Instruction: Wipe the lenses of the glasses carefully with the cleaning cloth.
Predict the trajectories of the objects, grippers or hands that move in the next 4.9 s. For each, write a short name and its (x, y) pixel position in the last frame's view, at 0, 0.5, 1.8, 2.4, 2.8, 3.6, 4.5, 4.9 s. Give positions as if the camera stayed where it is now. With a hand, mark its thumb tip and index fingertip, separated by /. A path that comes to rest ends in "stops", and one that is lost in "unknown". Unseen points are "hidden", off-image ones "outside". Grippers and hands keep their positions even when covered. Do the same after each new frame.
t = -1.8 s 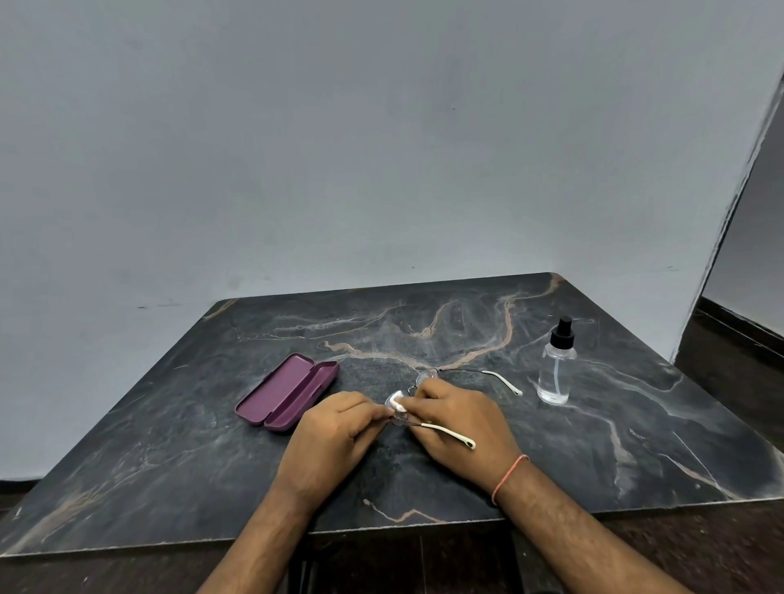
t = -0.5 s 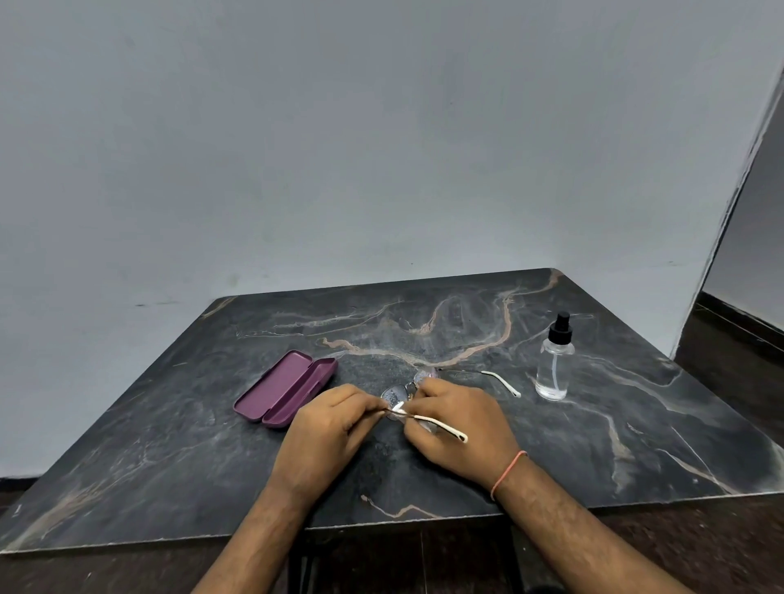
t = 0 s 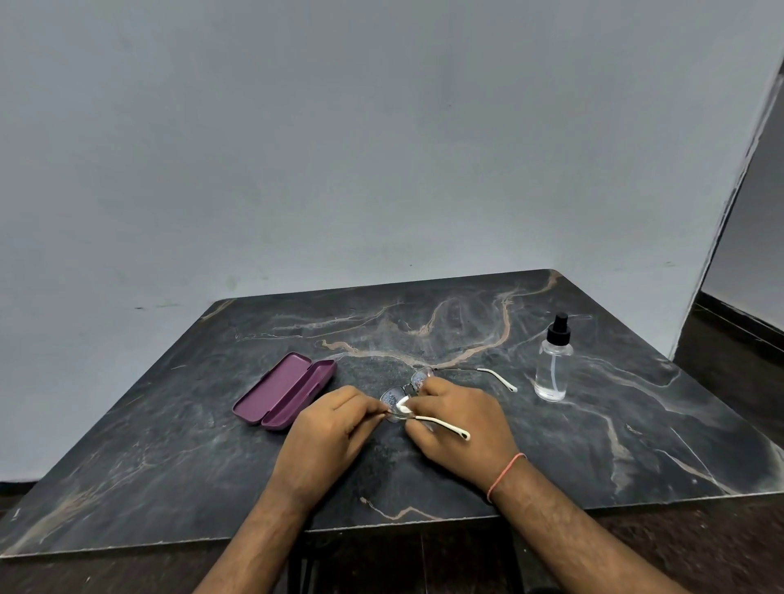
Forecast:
white cleaning cloth: (403, 404) (394, 409) (396, 408) (401, 394) (400, 397) (420, 383) (442, 381) (440, 380)
right hand: (411, 416)/(412, 416) (405, 421)/(389, 411) (401, 412)/(388, 402) (400, 397)/(394, 392) (404, 399)/(395, 390) (427, 393)/(418, 383) (446, 392)/(445, 390) (442, 388)/(434, 376)

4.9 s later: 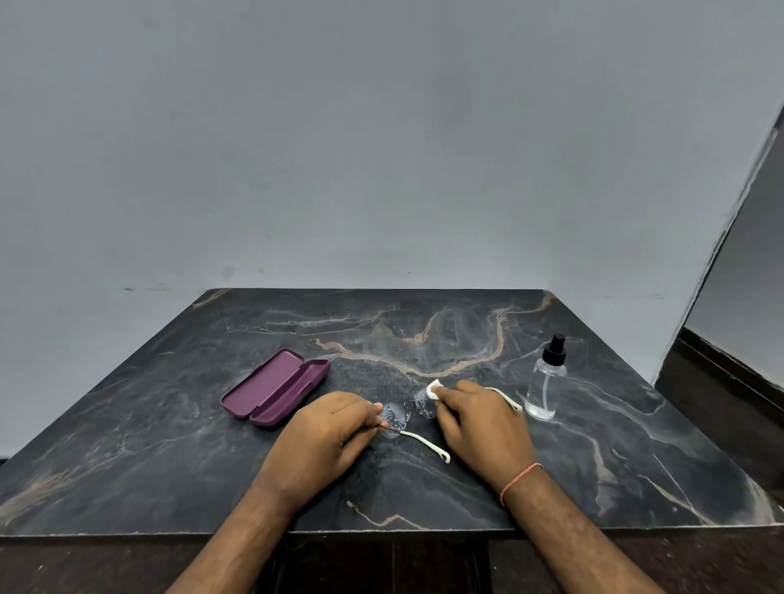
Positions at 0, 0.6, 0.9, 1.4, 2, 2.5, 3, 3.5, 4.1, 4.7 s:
white cleaning cloth: (434, 389) (427, 404) (428, 405) (434, 393) (422, 399) (418, 394) (430, 387) (424, 387) (419, 400) (429, 385)
right hand: (436, 398)/(428, 385) (433, 407)/(438, 410) (433, 410)/(439, 414) (434, 398)/(440, 399) (432, 404)/(427, 393) (424, 402)/(416, 381) (433, 395)/(429, 378) (429, 397)/(425, 378) (424, 402)/(421, 390) (432, 393)/(426, 375)

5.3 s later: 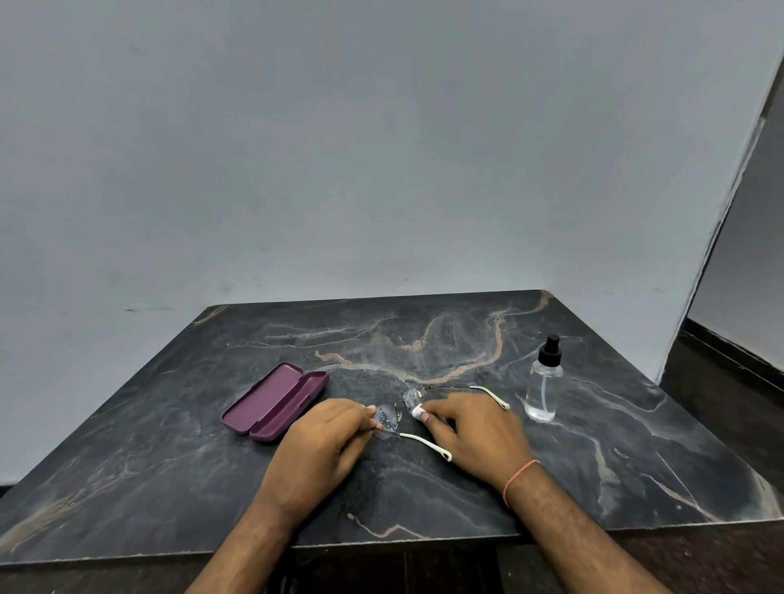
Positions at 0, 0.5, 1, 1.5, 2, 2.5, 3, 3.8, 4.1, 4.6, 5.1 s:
metal-framed glasses: (401, 408) (390, 397) (368, 382) (412, 355) (456, 352) (450, 353) (369, 355) (392, 380) (373, 389) (387, 382) (387, 382)
white cleaning cloth: (419, 413) (411, 420) (412, 416) (431, 409) (453, 385) (455, 387) (415, 374) (430, 394) (384, 381) (371, 392) (362, 400)
left hand: (374, 426)/(370, 426) (353, 411)/(355, 407) (329, 388)/(328, 385) (378, 382)/(381, 380) (419, 387)/(422, 385) (404, 391)/(406, 401) (354, 388)/(347, 351) (353, 390)/(350, 419) (351, 389)/(355, 415) (354, 393)/(366, 410) (346, 387)/(357, 406)
right hand: (423, 408)/(427, 404) (416, 419)/(408, 412) (417, 416)/(408, 411) (440, 399)/(424, 388) (465, 370)/(454, 355) (465, 373)/(460, 356) (419, 369)/(406, 364) (443, 390)/(434, 378) (391, 393)/(389, 375) (382, 409)/(376, 383) (376, 419)/(366, 395)

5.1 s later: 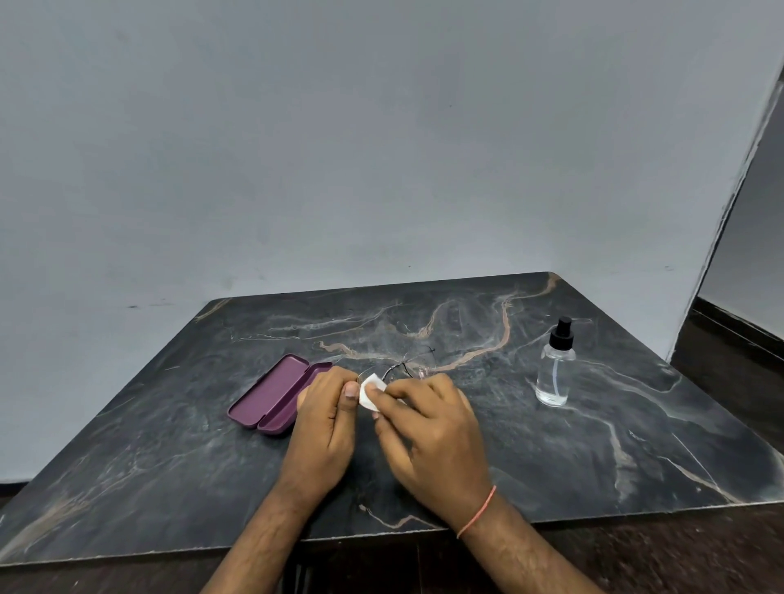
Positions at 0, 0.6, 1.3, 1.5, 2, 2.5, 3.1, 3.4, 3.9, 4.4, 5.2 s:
white cleaning cloth: (370, 391) (389, 374) (385, 376) (374, 386) (376, 383) (388, 376) (372, 388) (375, 389) (465, 345) (444, 353) (417, 369)
left hand: (353, 378)/(365, 397) (344, 374)/(358, 395) (362, 385)/(377, 402) (361, 385)/(378, 397) (340, 373)/(355, 392) (344, 374)/(357, 395) (360, 384)/(375, 398) (348, 377)/(359, 397) (350, 378)/(359, 400) (366, 392)/(376, 409) (352, 380)/(364, 400)
right hand: (384, 410)/(373, 385) (397, 393)/(390, 366) (395, 395)/(389, 367) (386, 403)/(378, 377) (389, 403)/(379, 379) (399, 394)/(391, 369) (386, 406)/(375, 381) (386, 405)/(378, 382) (464, 350)/(460, 333) (446, 368)/(441, 347) (427, 385)/(418, 367)

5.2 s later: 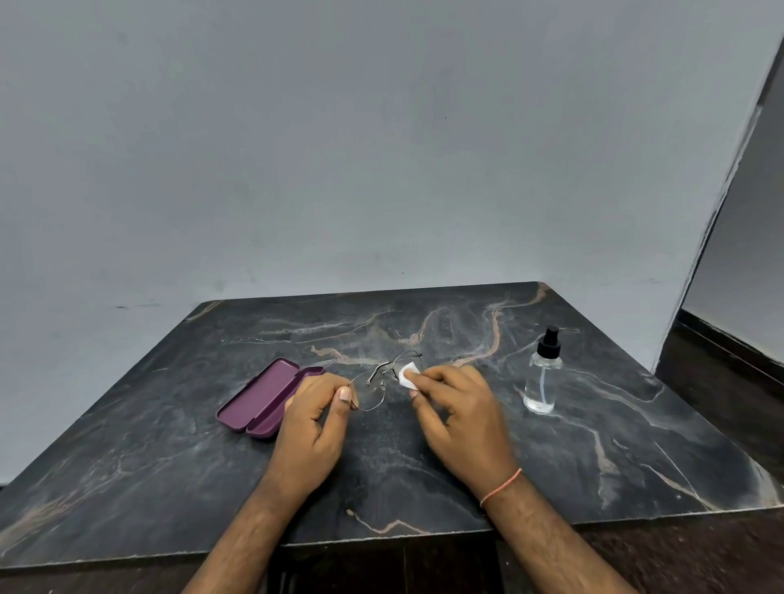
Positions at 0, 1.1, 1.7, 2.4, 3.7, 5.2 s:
metal-framed glasses: (386, 374) (394, 381) (398, 389) (394, 386) (384, 379) (393, 392)
left hand: (343, 384)/(354, 405) (351, 393)/(361, 413) (359, 397)/(367, 416) (356, 394)/(365, 415) (343, 384)/(352, 406) (356, 391)/(363, 416)

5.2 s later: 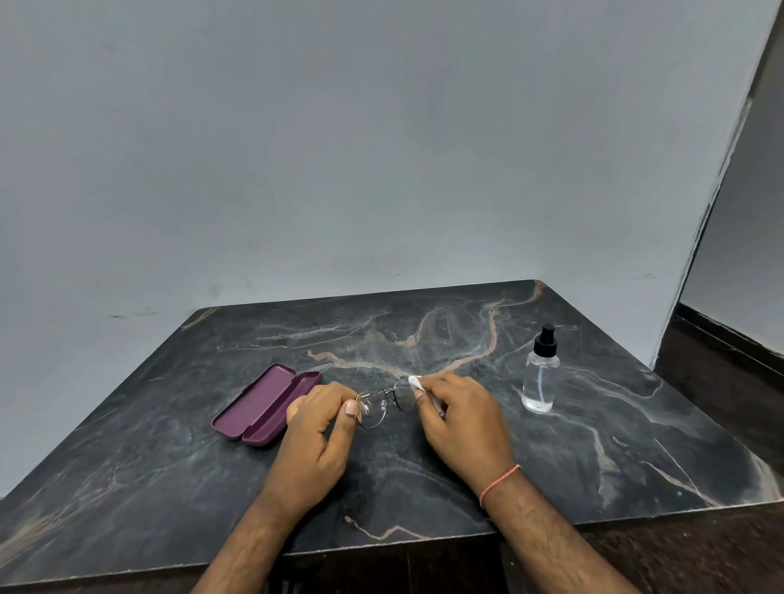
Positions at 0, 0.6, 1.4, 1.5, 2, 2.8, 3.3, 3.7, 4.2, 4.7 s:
white cleaning cloth: (416, 383) (412, 385) (401, 388) (410, 382) (398, 391) (400, 398) (404, 402) (400, 397) (413, 393) (407, 402)
right hand: (420, 388)/(412, 383) (414, 390)/(407, 383) (408, 393)/(398, 383) (415, 388)/(408, 380) (404, 396)/(395, 387) (408, 401)/(401, 398) (409, 401)/(403, 402) (406, 400)/(397, 396) (419, 395)/(408, 390) (414, 401)/(404, 399)

